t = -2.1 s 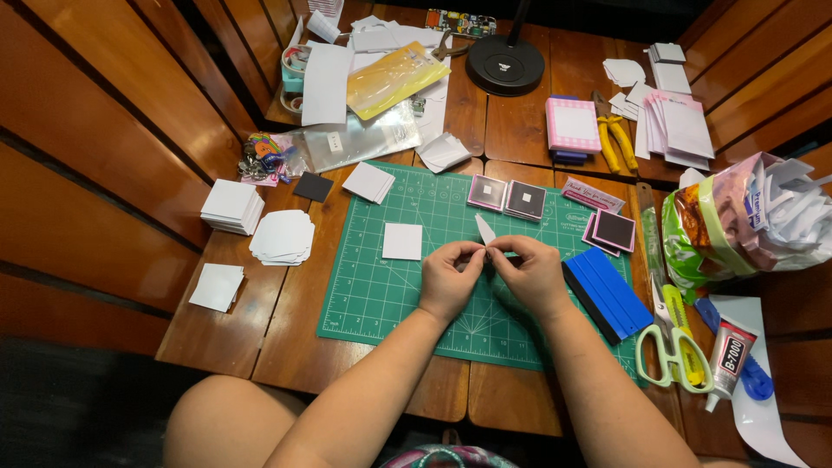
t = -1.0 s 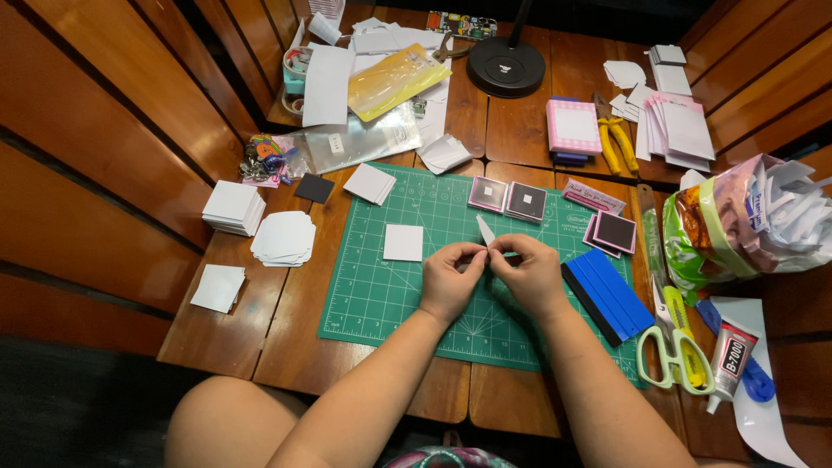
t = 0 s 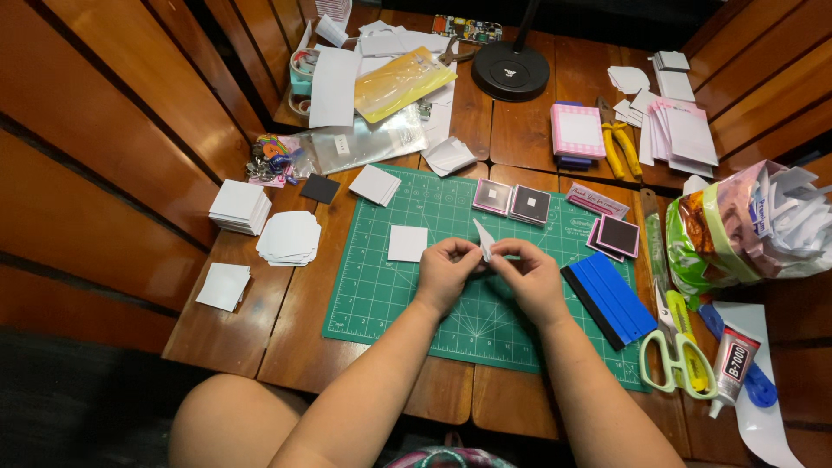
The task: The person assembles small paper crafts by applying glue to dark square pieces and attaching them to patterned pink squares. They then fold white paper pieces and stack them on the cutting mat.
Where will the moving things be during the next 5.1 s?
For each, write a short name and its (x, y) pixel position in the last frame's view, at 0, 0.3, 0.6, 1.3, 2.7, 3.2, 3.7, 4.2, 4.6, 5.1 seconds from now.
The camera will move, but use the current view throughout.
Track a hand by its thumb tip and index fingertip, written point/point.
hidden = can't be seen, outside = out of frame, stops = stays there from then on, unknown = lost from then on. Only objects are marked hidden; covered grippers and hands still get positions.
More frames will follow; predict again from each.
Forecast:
white paper with notched corners: (484, 241) (485, 243) (490, 242) (486, 260) stops
left hand: (483, 249)/(482, 251) (484, 253)/(482, 254) (475, 245)/(470, 238) (481, 276)/(477, 271) (476, 266)/(464, 266) (479, 266)/(465, 265) (473, 270)/(468, 263) (474, 274)/(485, 273) (471, 273)/(488, 274) (461, 266)/(467, 279)
right hand: (495, 255)/(495, 252) (493, 257)/(494, 253) (496, 251)/(497, 255) (496, 268)/(491, 266) (502, 269)/(508, 267) (501, 272)/(509, 268) (503, 277)/(503, 266) (512, 274)/(498, 277) (529, 271)/(509, 278) (532, 272)/(513, 277)

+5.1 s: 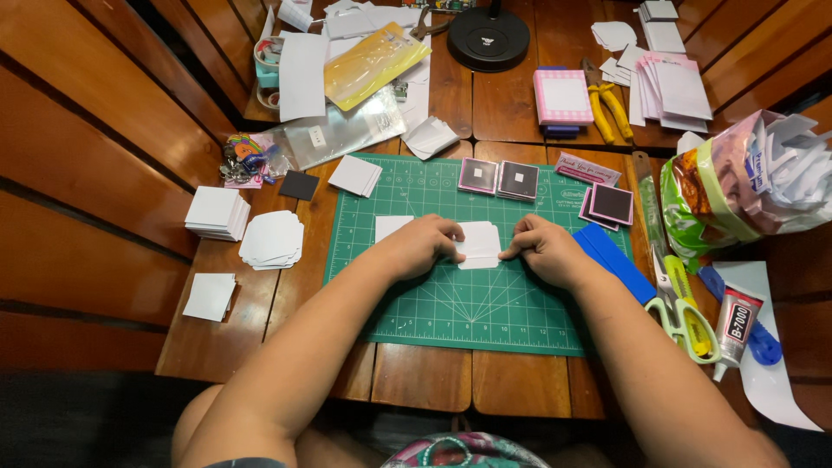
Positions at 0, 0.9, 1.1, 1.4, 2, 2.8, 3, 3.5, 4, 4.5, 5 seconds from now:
white paper with notched corners: (477, 243) (483, 251) (483, 255) (483, 259) (444, 212) (379, 201) (431, 209) (474, 227) stops
white square card: (394, 231) (394, 231) (394, 231) (394, 231) (406, 237) (423, 246) (483, 235) (478, 226) stops
left hand: (449, 251)/(457, 264) (485, 261)/(489, 225) (483, 269)/(489, 226) (473, 270)/(501, 251) (460, 227)/(449, 210) (370, 197)/(370, 194) (419, 203)/(419, 199) (463, 220)/(474, 211) (460, 220)/(471, 210) (459, 217)/(470, 208) (473, 225)/(474, 214)
right hand: (522, 250)/(503, 258) (532, 238)/(515, 244) (534, 238)/(515, 244) (533, 238)/(514, 241) (522, 238)/(509, 234) (432, 272)/(429, 256) (480, 264)/(482, 248) (482, 246)/(495, 240) (476, 245)/(490, 238) (478, 247)/(489, 238) (477, 242)/(496, 210)

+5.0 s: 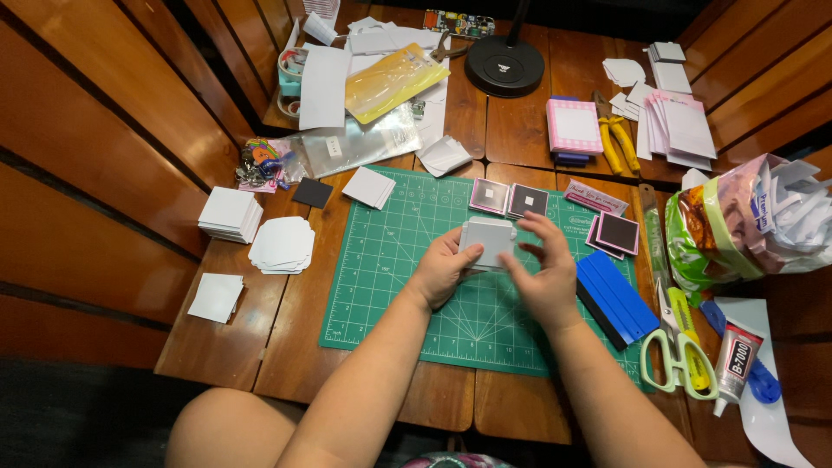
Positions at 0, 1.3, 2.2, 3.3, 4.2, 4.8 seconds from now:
right hand: (491, 261)/(512, 230) (510, 245)/(516, 236) (505, 245)/(512, 239) (506, 243)/(513, 239) (508, 240)/(521, 243) (502, 249)/(515, 248)

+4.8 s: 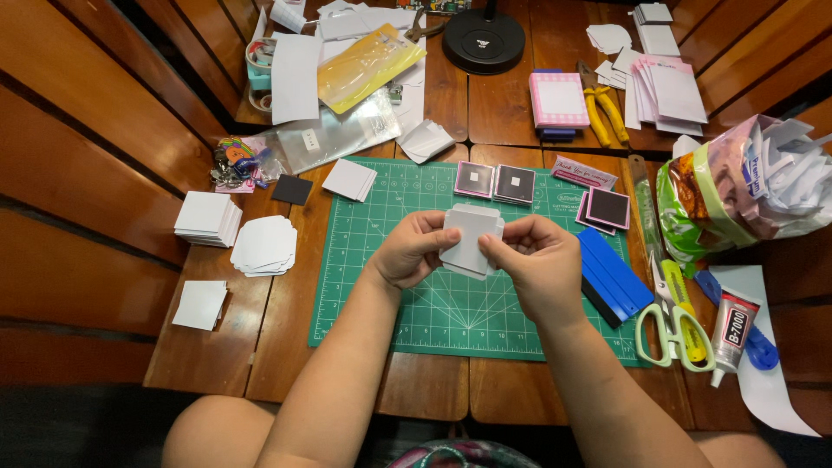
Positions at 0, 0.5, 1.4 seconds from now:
right hand: (480, 236)/(495, 234) (482, 237)/(494, 233) (495, 237)/(510, 216)

